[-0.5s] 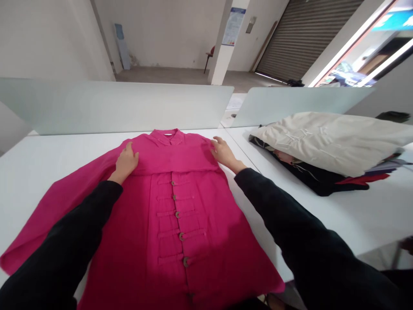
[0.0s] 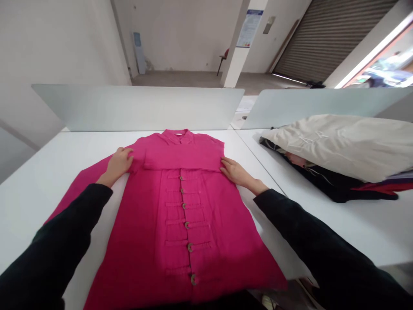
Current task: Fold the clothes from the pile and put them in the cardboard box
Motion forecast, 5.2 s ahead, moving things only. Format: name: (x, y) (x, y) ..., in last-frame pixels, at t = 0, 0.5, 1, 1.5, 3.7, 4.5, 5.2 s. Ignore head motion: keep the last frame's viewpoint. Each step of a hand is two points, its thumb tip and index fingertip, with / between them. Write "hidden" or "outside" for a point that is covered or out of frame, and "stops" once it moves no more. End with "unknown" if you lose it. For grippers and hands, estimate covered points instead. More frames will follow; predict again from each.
left hand: (131, 156)/(133, 151) (60, 206)/(48, 208) unknown
right hand: (221, 167)/(220, 161) (209, 177)/(201, 173) (207, 182)/(200, 182) (178, 154)/(169, 165) (218, 151)/(215, 145) (202, 154)/(206, 145) (253, 259)/(241, 237)

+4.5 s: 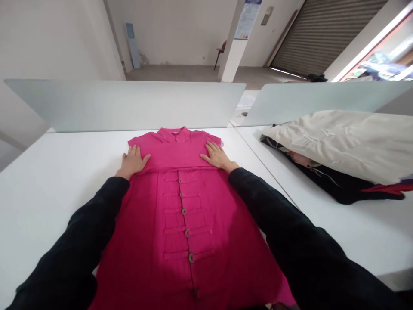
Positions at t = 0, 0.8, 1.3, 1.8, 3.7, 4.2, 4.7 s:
magenta buttoned shirt: (183, 205) (183, 214) (185, 218) (184, 222) (189, 257) (195, 301) (189, 259)
left hand: (149, 154)/(140, 147) outside/(128, 272) outside unknown
right hand: (201, 154)/(205, 145) (259, 276)/(245, 248) outside outside/(238, 309) unknown

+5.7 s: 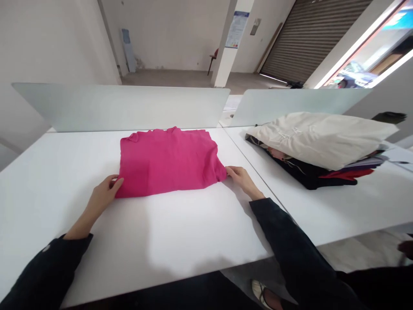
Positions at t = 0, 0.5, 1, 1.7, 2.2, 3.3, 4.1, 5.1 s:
magenta buttoned shirt: (170, 163) (170, 183) (168, 189) (164, 188) (167, 187) (166, 194) (170, 193) (164, 192)
left hand: (122, 180)/(119, 178) (115, 210)/(113, 200) (124, 154)/(118, 151) (117, 168)/(110, 164) (104, 234)/(96, 227) (97, 239)/(95, 233) (117, 162)/(115, 160) (107, 237)/(103, 226)
right hand: (225, 168)/(223, 177) (233, 196)/(235, 202) (205, 147)/(205, 144) (222, 157)/(220, 155) (241, 207)/(240, 209) (237, 205)/(234, 201) unknown

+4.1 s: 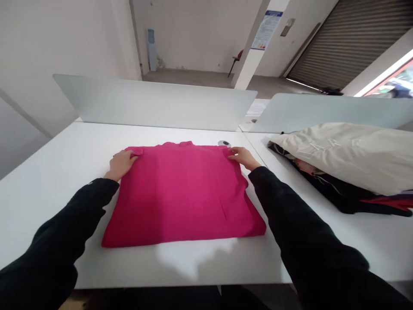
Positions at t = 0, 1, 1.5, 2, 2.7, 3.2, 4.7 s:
magenta buttoned shirt: (182, 192) (178, 190) (182, 209) (180, 209) (195, 215) stops
left hand: (136, 155)/(134, 152) (122, 227)/(117, 215) (103, 245)/(107, 220) (199, 275)/(197, 236) (232, 308)/(225, 253) (155, 161)/(148, 155) (251, 286)/(255, 265)

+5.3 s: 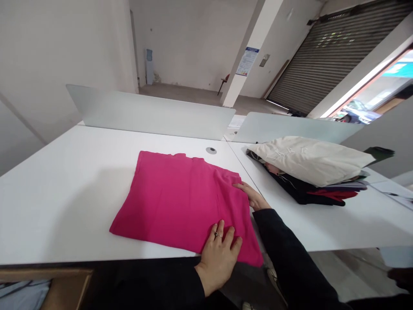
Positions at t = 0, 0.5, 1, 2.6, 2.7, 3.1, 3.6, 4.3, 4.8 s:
magenta buttoned shirt: (186, 203) (161, 193) (144, 198) (157, 220) (157, 219) (116, 265) hidden outside outside
left hand: (236, 252)/(240, 237) (167, 212)/(167, 203) (128, 226)/(137, 227) (120, 225)/(108, 210) (122, 223)/(109, 207) (49, 276)/(45, 237) unknown
right hand: (231, 185)/(232, 182) (187, 144)/(191, 143) (156, 169)/(153, 165) (201, 205)/(202, 187) (203, 204)/(200, 190) (176, 202)/(175, 184) outside outside (144, 216)/(144, 222)

